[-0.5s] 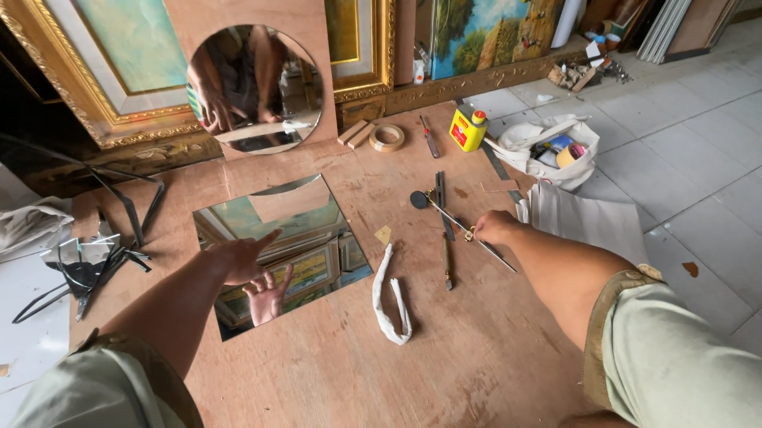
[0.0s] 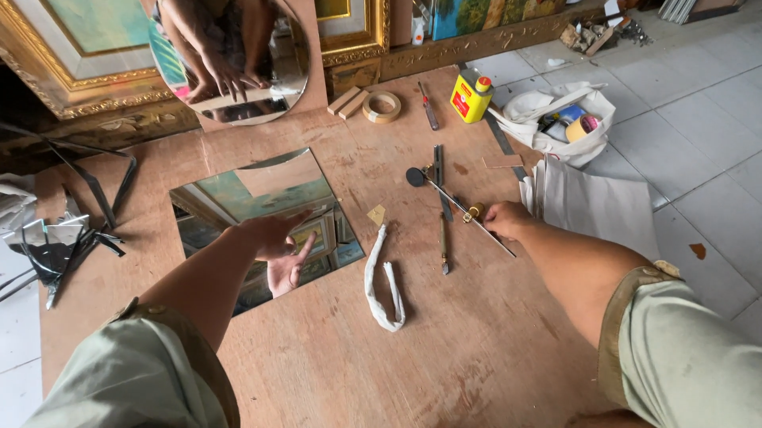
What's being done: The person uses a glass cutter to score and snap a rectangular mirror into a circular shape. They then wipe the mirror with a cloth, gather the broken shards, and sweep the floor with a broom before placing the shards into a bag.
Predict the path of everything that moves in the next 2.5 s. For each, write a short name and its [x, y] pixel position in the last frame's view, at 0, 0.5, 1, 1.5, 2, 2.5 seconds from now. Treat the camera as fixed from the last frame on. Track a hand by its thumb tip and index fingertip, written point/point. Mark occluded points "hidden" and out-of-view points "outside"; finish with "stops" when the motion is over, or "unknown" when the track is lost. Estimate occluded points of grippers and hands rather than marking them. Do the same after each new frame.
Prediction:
small thin metal hand tool: hidden [508, 193] [340, 201] [236, 196] [213, 217] [279, 234]
twisted white cloth: [376, 302] [376, 302] [376, 302] [376, 302] [376, 302] [396, 302]
left hand: [294, 251]/[310, 212] [290, 248]/[306, 213] [205, 260]/[207, 231] [155, 278]/[163, 257] [199, 225]/[212, 239] [266, 253]/[268, 253]
right hand: [483, 228]/[484, 222] [495, 210]/[503, 218] [346, 207]/[346, 205] [251, 204]/[253, 199] [220, 238]/[226, 235] [412, 340]/[383, 321]

